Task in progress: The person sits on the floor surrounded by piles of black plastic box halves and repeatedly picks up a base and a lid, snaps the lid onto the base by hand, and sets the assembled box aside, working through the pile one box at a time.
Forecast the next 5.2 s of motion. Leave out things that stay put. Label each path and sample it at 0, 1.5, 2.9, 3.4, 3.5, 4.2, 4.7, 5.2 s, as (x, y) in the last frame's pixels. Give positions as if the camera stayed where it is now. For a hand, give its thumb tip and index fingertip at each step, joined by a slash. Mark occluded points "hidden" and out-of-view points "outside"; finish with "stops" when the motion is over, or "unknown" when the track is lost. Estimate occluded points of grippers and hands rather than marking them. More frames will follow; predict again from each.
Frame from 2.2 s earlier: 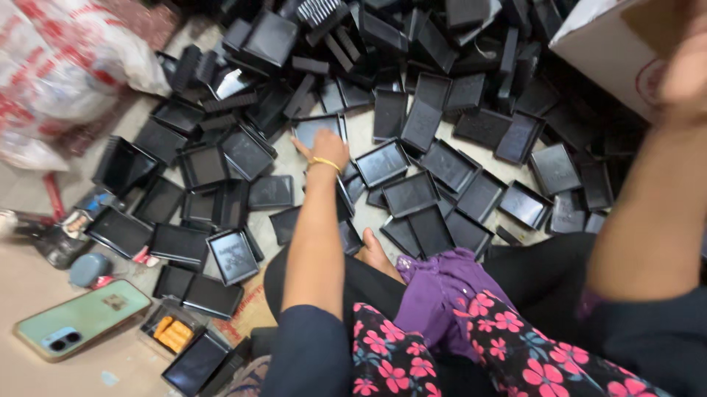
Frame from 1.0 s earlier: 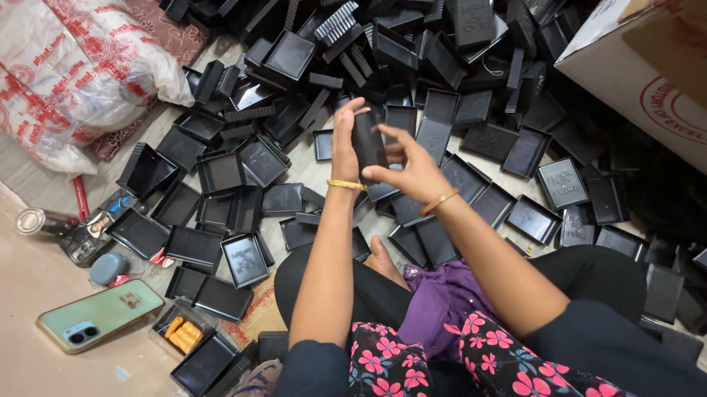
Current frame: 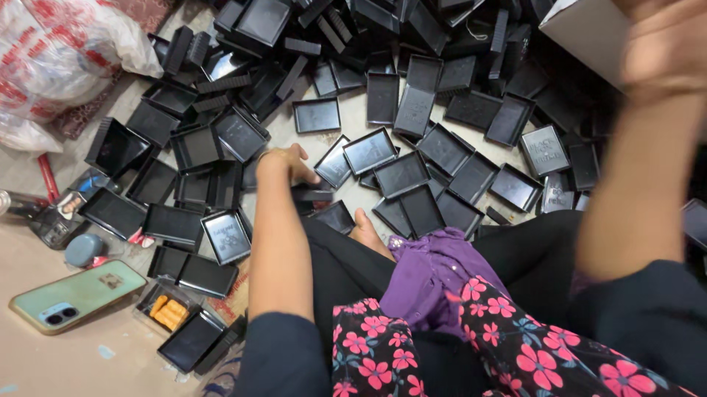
black plastic box base: (335, 162) (353, 138) (404, 96) hidden hidden hidden hidden hidden
black plastic box lid: hidden (373, 131) (406, 106) hidden hidden hidden hidden hidden
black plastic box base: hidden hidden hidden (369, 129) (354, 124) (360, 102) (398, 116) (403, 124)
black plastic box lid: hidden hidden hidden hidden hidden (458, 163) (408, 142) (414, 120)
left hand: (313, 183)/(299, 157) (331, 95)/(354, 92) (345, 90)/(359, 101) (391, 158)/(387, 149) (374, 141)/(374, 138) (343, 120)/(335, 106) (403, 122)/(386, 108) (399, 103)/(407, 84)
right hand: outside (371, 145)/(384, 110) (431, 125)/(450, 112) (483, 167)/(494, 155) (466, 182)/(478, 175) (466, 147)/(475, 139) (402, 149)/(419, 141) (411, 128)/(436, 91)

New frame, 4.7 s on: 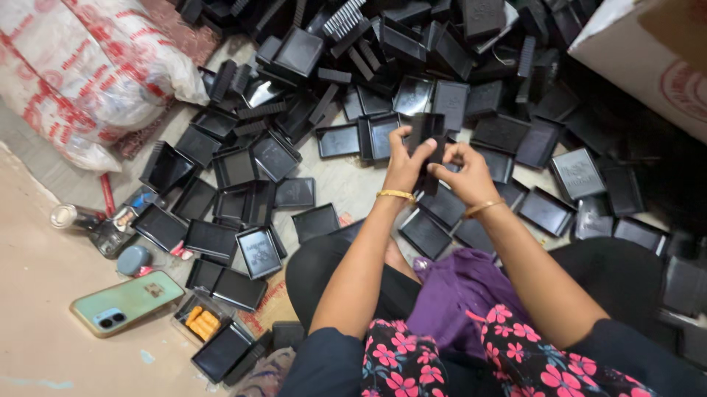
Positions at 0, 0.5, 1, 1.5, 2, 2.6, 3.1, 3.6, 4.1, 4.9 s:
black plastic box base: (424, 138) (429, 146) (428, 170) (452, 144) hidden hidden hidden hidden hidden hidden
black plastic box lid: (434, 163) (440, 142) (435, 172) (453, 153) hidden hidden hidden hidden hidden hidden
black plastic box base: hidden hidden hidden hidden (280, 151) (346, 168) (269, 133) (357, 120) (384, 124) (380, 133)
black plastic box lid: hidden hidden hidden hidden hidden hidden hidden (422, 106) (415, 114) (380, 145)
left hand: (429, 144)/(413, 130) (426, 127)/(433, 108) (424, 125)/(432, 132) (410, 120)/(406, 132) (309, 169)/(287, 153) (347, 151)/(334, 134) (210, 139)/(228, 106) (317, 86)/(347, 75) (353, 94)/(388, 84) (325, 96)/(354, 115)
right hand: (428, 170)/(445, 163) (436, 150)/(462, 114) (442, 158)/(428, 152) (470, 167)/(484, 157) (639, 84)/(635, 80) (438, 158)/(442, 141) (334, 113)/(315, 101) (424, 112)/(428, 74) (412, 142)/(438, 96) (400, 165)/(416, 145)

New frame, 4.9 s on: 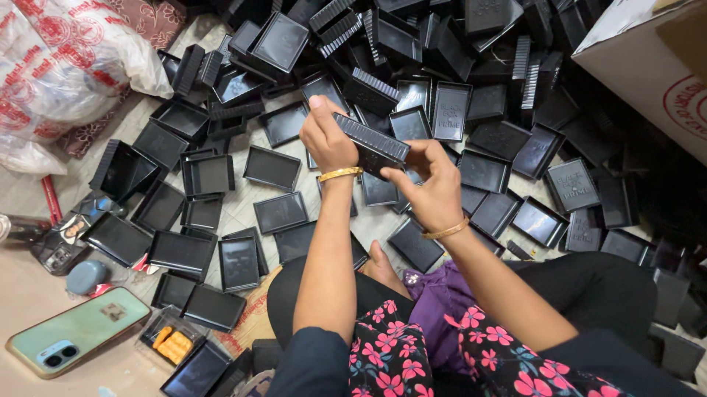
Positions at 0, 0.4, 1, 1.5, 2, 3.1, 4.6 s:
black plastic box base: hidden hidden (335, 133) (368, 147) (375, 150) hidden hidden
black plastic box lid: hidden hidden (411, 154) (386, 166) (385, 147) hidden hidden
black plastic box base: hidden hidden hidden (331, 194) (331, 194) (340, 191) (402, 152)
left hand: (311, 97)/(342, 117) (323, 97)/(314, 110) (345, 132)/(328, 115) (334, 113)/(364, 104) (344, 114)/(372, 97) (334, 179)/(316, 160) (388, 108)/(382, 129)
right hand: (392, 174)/(410, 152) (680, 52)/(685, 43) (407, 163)/(417, 125) (392, 185)/(413, 162) (390, 172)/(398, 139) (469, 126)/(465, 123) (423, 163)/(411, 156)

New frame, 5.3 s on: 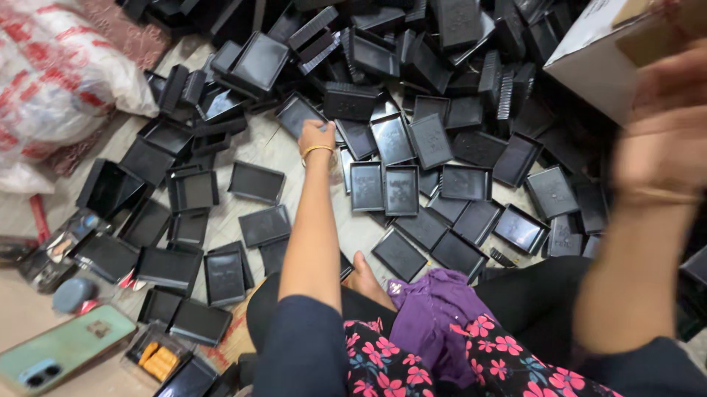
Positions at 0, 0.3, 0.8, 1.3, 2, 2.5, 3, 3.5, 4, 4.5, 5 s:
black plastic box base: hidden (326, 129) (316, 135) (353, 150) (365, 147) hidden hidden hidden hidden hidden hidden
black plastic box lid: hidden hidden (422, 138) (368, 139) (363, 164) hidden hidden hidden hidden hidden hidden
black plastic box base: (256, 182) (256, 182) (256, 182) (256, 182) (256, 182) (256, 182) (283, 162) (304, 151) (326, 181) (334, 166) (329, 174)
black plastic box lid: hidden hidden hidden hidden hidden hidden (376, 192) (396, 134) (377, 140) (347, 151) (345, 155)
left hand: (333, 116)/(319, 116) (348, 133)/(327, 117) (290, 132)/(297, 119) (317, 118)/(350, 103) (323, 109)/(331, 125) (253, 143)/(247, 148) (275, 159)/(258, 149) (295, 126)/(289, 116) (291, 135)/(305, 121) (293, 124)/(330, 111) (290, 131)/(326, 117)
right hand: (662, 85)/(641, 81) (381, 138)/(394, 97) (418, 137)/(444, 114) (378, 172)/(394, 151) (383, 186)/(393, 168) (668, 73)/(662, 65) (354, 213)/(365, 170) (398, 145)/(419, 121) (377, 154)/(393, 141) (354, 188)/(356, 146) (349, 195)/(352, 152)

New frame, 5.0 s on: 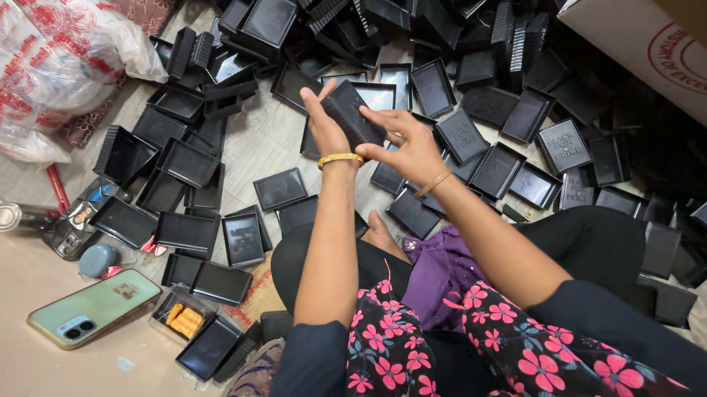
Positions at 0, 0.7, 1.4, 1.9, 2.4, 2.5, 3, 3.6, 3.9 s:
black plastic box lid: (357, 115) (357, 137) hidden hidden hidden hidden hidden hidden hidden
black plastic box base: (310, 140) (317, 131) (321, 126) (339, 106) (330, 111) (352, 112) (357, 114) (368, 134) (369, 136)
left hand: (301, 92)/(335, 79) (314, 79)/(324, 108) (328, 145)/(322, 136) (351, 128)/(331, 111) (307, 102)/(320, 88) (317, 97)/(344, 92) (326, 98)/(336, 87) (329, 105)/(346, 89) (331, 106)/(357, 94)
right hand: (362, 153)/(365, 109) (370, 155)/(372, 131) (423, 157)/(431, 113) (432, 168)/(433, 141) (429, 154)/(441, 119) (421, 155)/(438, 112) (412, 47)/(426, 14) (427, 100)/(417, 94) (448, 18)/outside

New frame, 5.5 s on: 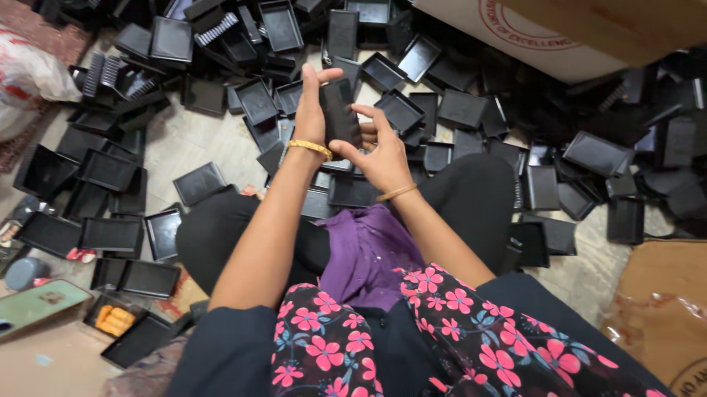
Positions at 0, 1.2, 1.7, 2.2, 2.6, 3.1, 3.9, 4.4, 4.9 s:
large white and brown cardboard carton: (563, 31) hidden hidden hidden (527, 14) stops
black plastic box base: hidden hidden hidden hidden (376, 144) (335, 119) (350, 126) (363, 134) (364, 126)
black plastic box lid: hidden hidden hidden hidden hidden hidden (447, 130) (378, 130) (372, 126)
left hand: (306, 72)/(338, 75) (364, 127)/(360, 121) (390, 128)/(390, 124) (363, 126)/(362, 118) (392, 164)/(381, 125) (341, 107)/(335, 87) (337, 87)/(356, 95) (354, 99)/(371, 109) (354, 93)/(374, 99)

